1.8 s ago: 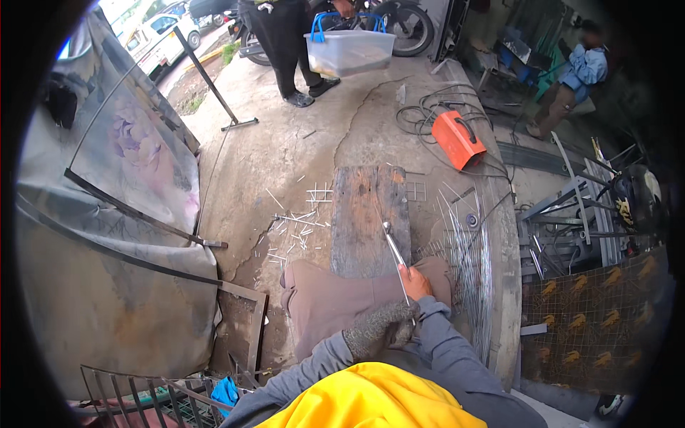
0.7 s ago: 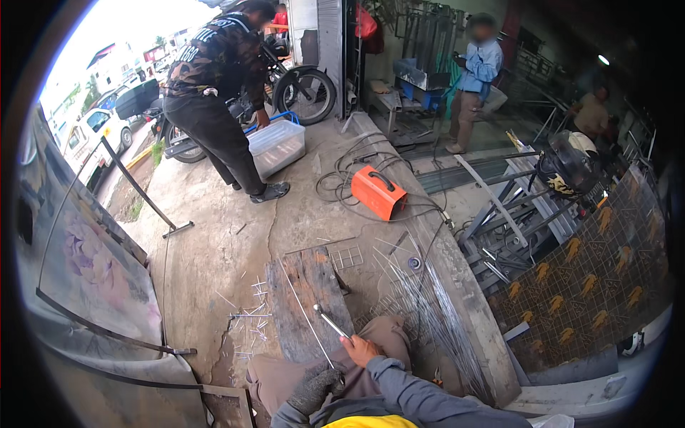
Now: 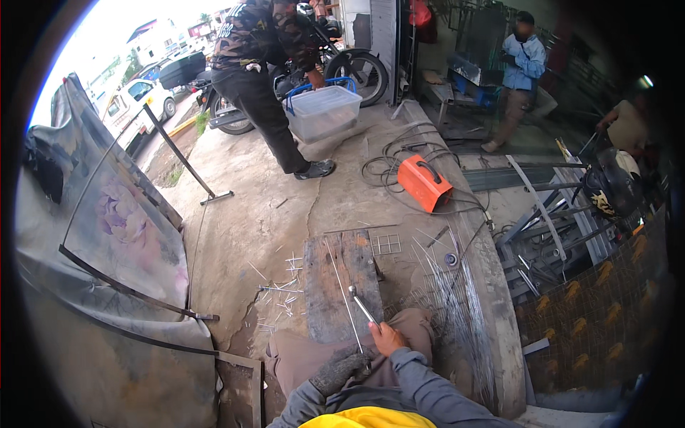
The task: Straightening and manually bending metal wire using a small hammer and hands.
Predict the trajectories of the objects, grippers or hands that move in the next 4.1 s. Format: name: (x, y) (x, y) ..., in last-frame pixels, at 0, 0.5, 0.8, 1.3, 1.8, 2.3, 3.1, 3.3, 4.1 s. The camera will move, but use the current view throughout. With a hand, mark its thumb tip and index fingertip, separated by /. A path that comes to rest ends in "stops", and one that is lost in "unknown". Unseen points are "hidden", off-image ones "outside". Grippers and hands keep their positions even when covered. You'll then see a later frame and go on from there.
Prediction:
long thin metal wire: (344, 295) (362, 299) (361, 301) (355, 296) (321, 285) (292, 290) (300, 293) stops
left hand: (364, 362)/(370, 364) (370, 357)/(376, 359) (365, 353)/(371, 354) (362, 349)/(370, 350) (344, 347)/(351, 347) (317, 341)/(320, 341) stops

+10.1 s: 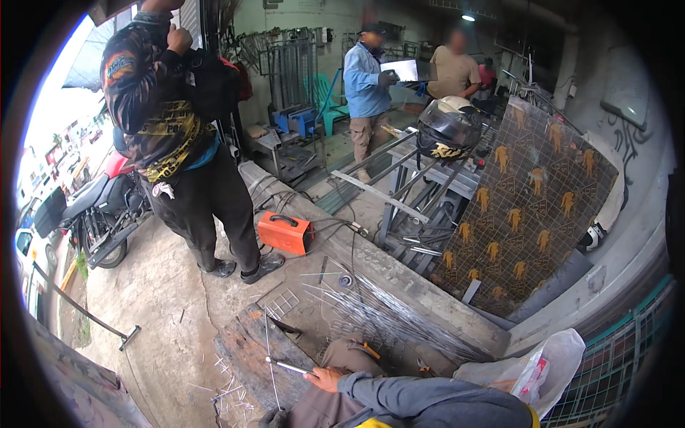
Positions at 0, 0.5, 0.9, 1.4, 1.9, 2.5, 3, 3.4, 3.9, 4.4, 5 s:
left hand: (297, 407)/(299, 405) (296, 408)/(298, 405) (293, 407)/(295, 404) (288, 407)/(289, 405) (284, 406)/(286, 404) stops

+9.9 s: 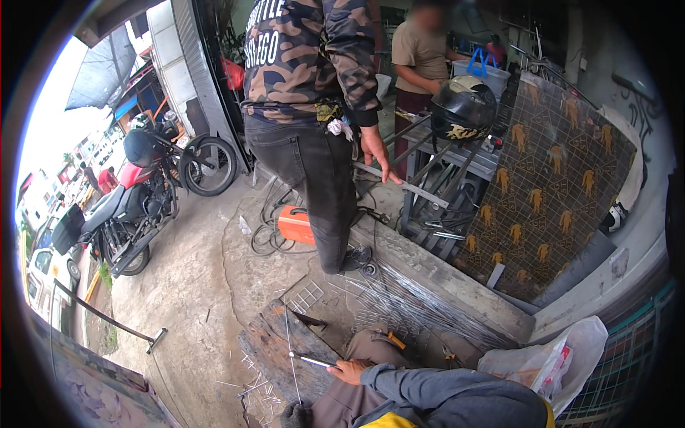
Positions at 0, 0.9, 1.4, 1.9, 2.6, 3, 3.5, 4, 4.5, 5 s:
small metal hammer: (314, 362) (314, 360) (319, 356) (319, 355) (328, 357) (326, 356) (324, 355) (325, 356) (313, 352) (320, 355)
long thin metal wire: (291, 352) (294, 351) (299, 351) (295, 361) (262, 361) (259, 360) (260, 361) (262, 359) (265, 359) (281, 369)
left hand: (299, 405)/(301, 401) (308, 408)/(309, 406) (319, 408)/(320, 405) (339, 393)/(344, 388) (276, 384)/(280, 370) (269, 383)/(275, 371) (272, 385)/(278, 374) (276, 384)/(285, 375) (283, 382)/(289, 373) (307, 400)/(314, 392)

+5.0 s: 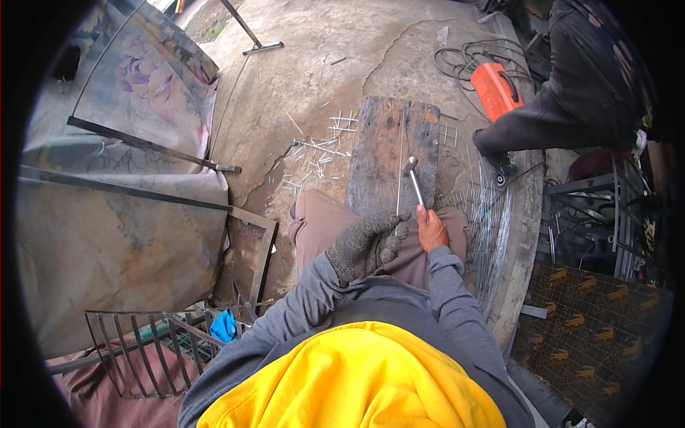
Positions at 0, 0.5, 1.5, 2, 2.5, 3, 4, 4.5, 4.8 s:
small metal hammer: (416, 187) (416, 186) (420, 189) (405, 174) (391, 184) (407, 175) (402, 173) (391, 178) (383, 179)
long thin metal wire: (400, 166) (399, 174) (396, 166) (400, 165) (402, 165) (400, 164) (375, 169) stops
left hand: (385, 218)/(399, 218) (386, 241)/(391, 244) (341, 196)/(344, 194) (342, 194)/(345, 191) (343, 195)/(345, 192) (341, 193)/(342, 191) (307, 193)/(312, 190) (306, 194)/(310, 190) (305, 193)/(306, 190)
right hand: (420, 207)/(425, 221) (420, 207)/(424, 222) (423, 211)/(427, 224) (412, 198)/(417, 214) (396, 207)/(408, 220) (411, 198)/(421, 212) (408, 195)/(417, 210) (396, 196)/(408, 210) (390, 198)/(403, 212)

